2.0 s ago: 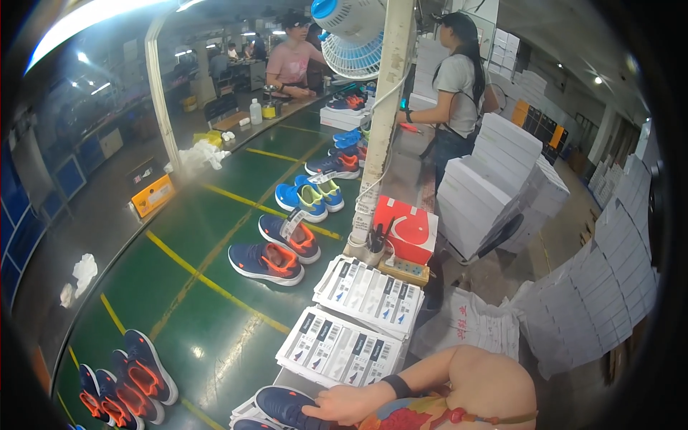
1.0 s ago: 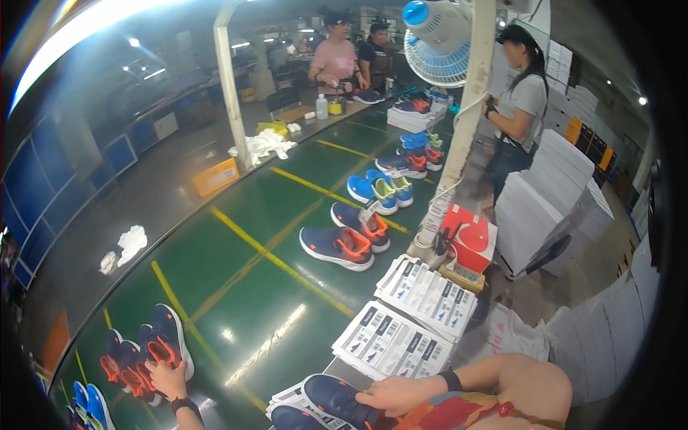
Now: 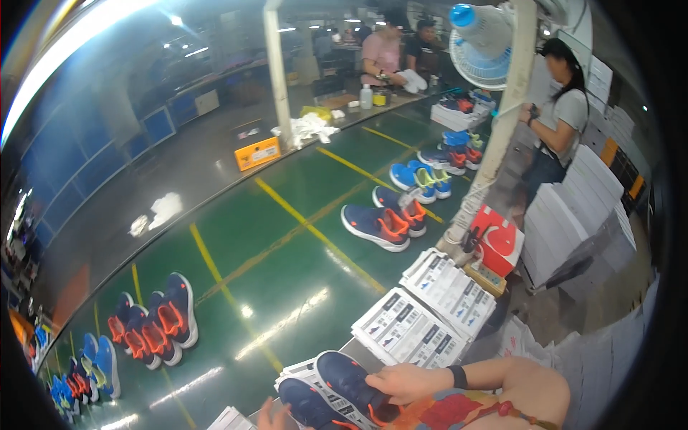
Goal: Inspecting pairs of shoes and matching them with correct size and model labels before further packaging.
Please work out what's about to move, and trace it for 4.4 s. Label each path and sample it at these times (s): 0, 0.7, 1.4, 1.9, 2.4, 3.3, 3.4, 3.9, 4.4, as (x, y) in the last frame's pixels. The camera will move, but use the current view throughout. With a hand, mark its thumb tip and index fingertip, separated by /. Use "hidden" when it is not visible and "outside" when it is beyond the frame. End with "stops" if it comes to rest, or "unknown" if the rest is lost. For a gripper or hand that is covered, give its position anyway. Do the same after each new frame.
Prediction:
navy and orange sneaker (first pair, right shoe): (355, 387) (343, 380) (346, 380) (350, 381) (353, 382) (351, 386) (347, 387) (342, 381) (327, 377)
navy and orange sneaker (first pair, left shoe): (308, 406) (308, 406) (308, 406) (308, 406) (312, 402) (312, 405) (316, 409) (297, 391) (292, 382)
left hand: outside/(285, 407) outside/(305, 414) outside/(303, 413) outside/(309, 418) outside/(316, 423) outside/(322, 428) (318, 429)/(313, 422) (291, 384)/(290, 388) (311, 398)/(302, 398)
right hand: (388, 396)/(374, 382) (379, 398)/(359, 384) (378, 405)/(361, 387) (377, 409)/(364, 395) (380, 410)/(369, 396) (379, 406)/(367, 400) (368, 405)/(358, 398) (310, 359)/(317, 362) (335, 382)/(334, 371)

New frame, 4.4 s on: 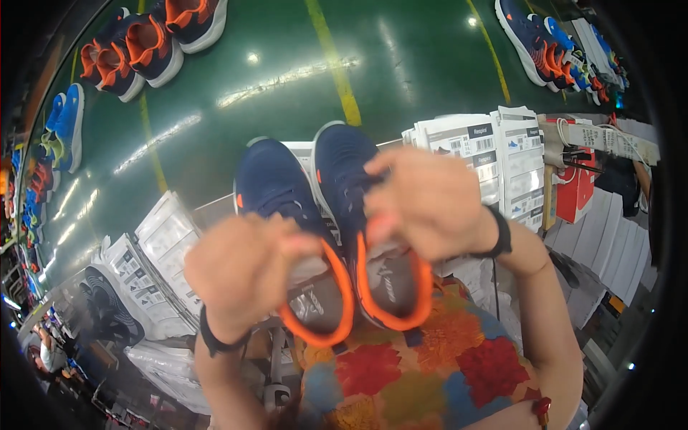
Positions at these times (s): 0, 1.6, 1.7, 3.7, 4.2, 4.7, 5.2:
navy and orange sneaker (first pair, right shoe): (364, 220) (470, 38) (463, 31) (600, 116) stops
navy and orange sneaker (first pair, left shoe): (290, 236) outside outside (573, 60) stops
white barcode shoe label (first): hidden hidden hidden (560, 235) (551, 222) (530, 191) (530, 190)
left hand: (304, 234)/(287, 227) (351, 18)/outside (364, 7)/outside (402, 313)/(376, 257) outside outside (352, 429)/outside
right hand: (364, 227)/(374, 202) (513, 60)/(511, 36) (512, 58)/(510, 36) (577, 235)/(578, 221) (567, 238)/(564, 219) (552, 205)/(543, 185) (540, 210)/(533, 195)

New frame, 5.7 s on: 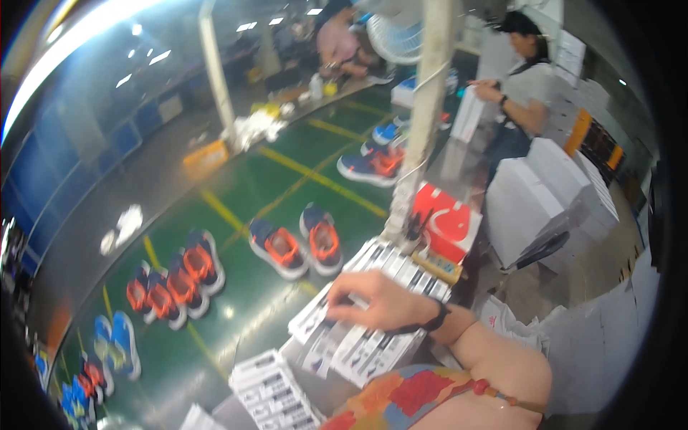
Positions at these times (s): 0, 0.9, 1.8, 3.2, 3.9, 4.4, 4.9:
navy and orange sneaker (second pair, right shoe): (204, 262) (204, 262) (204, 262) (204, 262) (241, 241) (282, 329) (292, 358)
navy and orange sneaker (second pair, left shoe): (187, 287) (187, 287) (187, 287) (211, 254) (216, 262) (242, 334) (262, 371)
navy and orange sneaker (third pair, left shoe): (140, 290) (140, 290) (131, 294) (154, 311) stops
white barcode shoe label (first): (313, 314) (329, 203) (331, 206) (351, 186) stops
left hand: outside outside (189, 318)/(162, 296) (204, 272)/(187, 251) (226, 267)/(218, 271) (275, 401)/(256, 394) (275, 421)/(258, 413)
right hand: (335, 317)/(335, 307) (331, 204)/(345, 194) (336, 241)/(345, 197) (307, 366)/(302, 359) (304, 371)/(299, 362) (286, 371)/(282, 343) (307, 389)/(312, 368)

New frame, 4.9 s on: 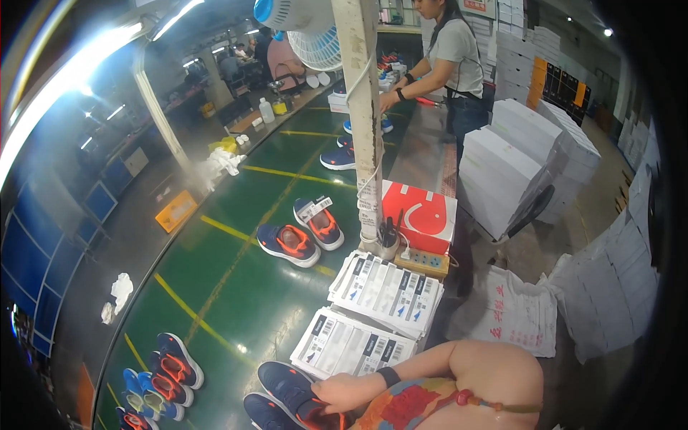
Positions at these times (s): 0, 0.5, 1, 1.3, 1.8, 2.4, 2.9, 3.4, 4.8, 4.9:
navy and orange sneaker (second pair, right shoe): (296, 395) (299, 395) (294, 402) (277, 407) (256, 407) (252, 319) (261, 291) (278, 288) stops
navy and orange sneaker (second pair, left shoe): (269, 414) (275, 429) outside (237, 429) (226, 419) (187, 369) (239, 311) (256, 306) stops
bunch of white label sheets: (353, 347) (353, 347) (353, 347) (353, 347) (353, 347) (353, 347) (353, 347) (348, 351) (354, 429) (351, 426)
left hand: outside outside outside/(259, 424) (246, 413)/(245, 412) (246, 413)/(243, 415) (163, 416)/(167, 387) (241, 317)/(221, 311) (346, 379)/(321, 371) (297, 426)/(309, 427) (295, 424)/(307, 426)
right hand: (324, 414)/(324, 394) (327, 408)/(303, 392) (288, 395)/(278, 389) (251, 386)/(261, 387) (246, 391)/(259, 391) (300, 299)/(272, 311) (267, 282)/(271, 272) (379, 337)/(377, 324) (380, 393)/(381, 382) (380, 397)/(381, 387)

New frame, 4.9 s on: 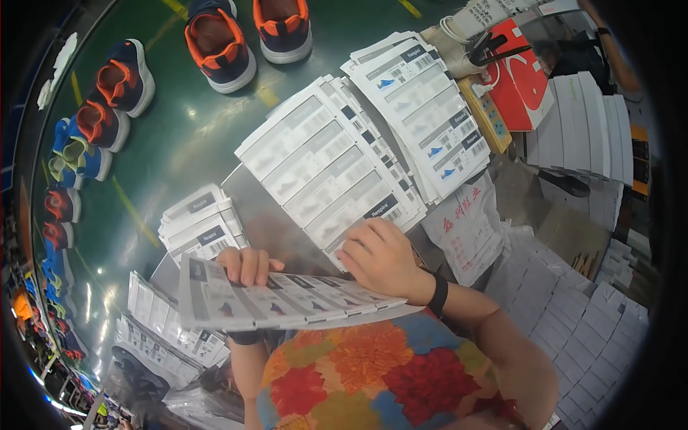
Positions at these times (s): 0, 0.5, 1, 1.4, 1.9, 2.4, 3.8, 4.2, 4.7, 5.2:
navy and orange sneaker (third pair, left shoe): (102, 120) (102, 120) (102, 120) (102, 120) (102, 120) (102, 120) (102, 120) (102, 120) (102, 120) (155, 99)
blue and lime sneaker (left shoe): (62, 155) (62, 155) (62, 155) (62, 155) (62, 155) (62, 155) (62, 155) (62, 155) (75, 114) (63, 163)
white barcode shoe label (second): (374, 213) (367, 221) (365, 223) (367, 220) outside outside stops
bunch of white label sheets: (290, 298) (287, 284) (284, 283) (284, 279) (298, 272) (315, 285) (318, 199) stops
white label backing sheet: (323, 172) (323, 172) (323, 172) (323, 172) (323, 172) (333, 167) (488, 150) hidden hidden hidden
left hand: (213, 274)/(230, 282) (230, 236)/(237, 266) (228, 237)/(237, 264) (218, 231)/(236, 263) (237, 273)/(251, 263) (262, 287)/(276, 268) (240, 169)/(199, 140) (120, 156)/(81, 137) (115, 134)/(89, 109) (98, 184)/(79, 175)
right hand: (341, 261)/(351, 249) (344, 260)/(351, 253) (342, 257)/(347, 251) (360, 236)/(363, 235) outside (308, 220)/(311, 187) (480, 161)/(490, 153) (537, 188)/(543, 185) (186, 68)/(158, 38) (147, 139)/(145, 97)

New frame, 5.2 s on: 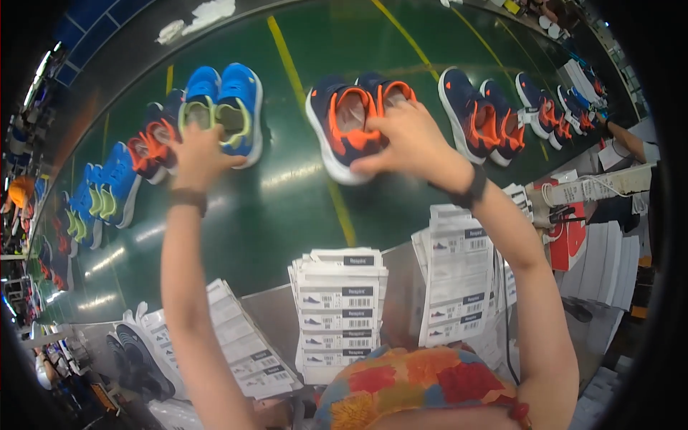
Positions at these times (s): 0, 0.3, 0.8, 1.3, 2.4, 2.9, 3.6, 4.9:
navy and orange sneaker (third pair, right shoe): (389, 105) (396, 244) (396, 263) (416, 301) (473, 227) (465, 142) stops
navy and orange sneaker (third pair, left shoe): (341, 128) (346, 257) (356, 277) (366, 297) (436, 252) (412, 148) (418, 146) (418, 146)
blue and lime sneaker (right shoe): (239, 114) (328, 103) stops
blue and lime sneaker (left shoe): (199, 105) (285, 90) stops
white barcode shoe label (third): (460, 241) (460, 241) (460, 241) (460, 241) (460, 241) (460, 241) (478, 238) (474, 183)
left hand: (238, 160)/(219, 134) (367, 315)/(358, 271) (348, 268)/(346, 252) (352, 248)/(345, 252) (413, 304)/(388, 235) (414, 159)/(392, 133) (453, 295)/(441, 286) (402, 318)/(358, 267)
right hand: (363, 171)/(369, 131) (378, 348)/(378, 314) (386, 251)/(386, 236) (382, 247)/(384, 252) (496, 230)/(465, 229) (482, 169)/(474, 156) (448, 258)/(454, 251) (493, 183)/(492, 176)

